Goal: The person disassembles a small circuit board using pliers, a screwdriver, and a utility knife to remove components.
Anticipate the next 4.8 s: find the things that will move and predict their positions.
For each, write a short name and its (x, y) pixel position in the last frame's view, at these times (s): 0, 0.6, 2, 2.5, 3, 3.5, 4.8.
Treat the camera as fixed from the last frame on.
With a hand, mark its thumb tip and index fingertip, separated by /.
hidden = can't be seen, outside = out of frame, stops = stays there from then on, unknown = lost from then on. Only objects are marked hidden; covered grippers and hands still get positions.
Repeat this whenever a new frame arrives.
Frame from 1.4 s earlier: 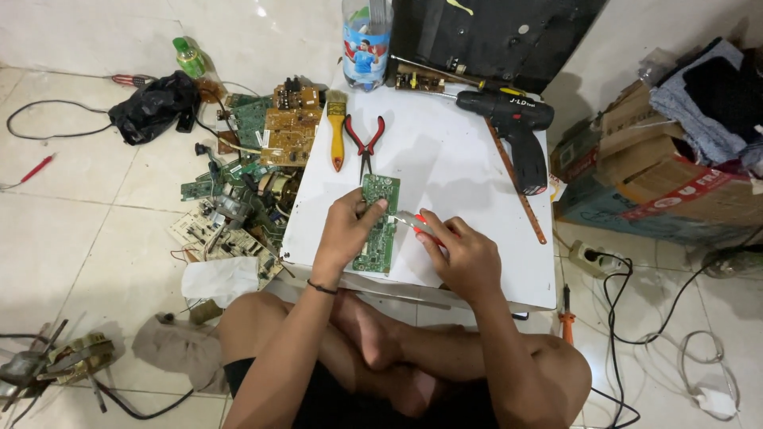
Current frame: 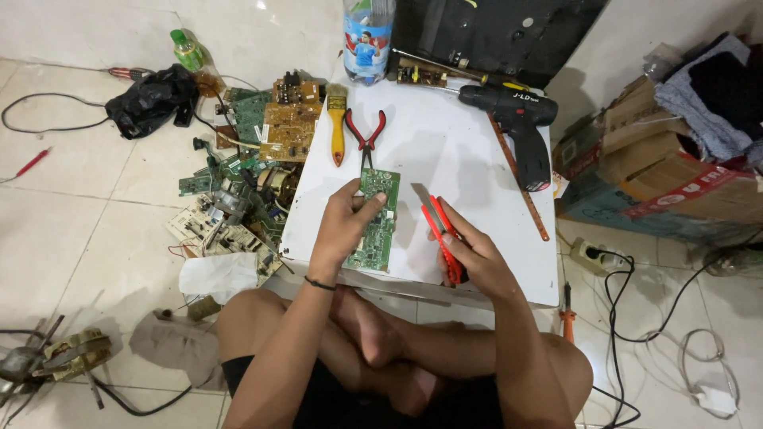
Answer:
red utility knife: (441, 235) (459, 214) (444, 241) (445, 242) (443, 241) (443, 239) (431, 278)
left hand: (382, 195)/(363, 184) (380, 194)/(359, 183) (373, 194)/(358, 185) (373, 195)/(369, 185) (373, 194)/(377, 191) (372, 193)/(376, 189) (372, 198)/(358, 186)
right hand: (448, 235)/(438, 200) (470, 222)/(464, 189) (441, 255)/(414, 232) (441, 257)/(414, 233) (441, 255)/(413, 231) (436, 253)/(412, 228) (413, 224)/(403, 238)

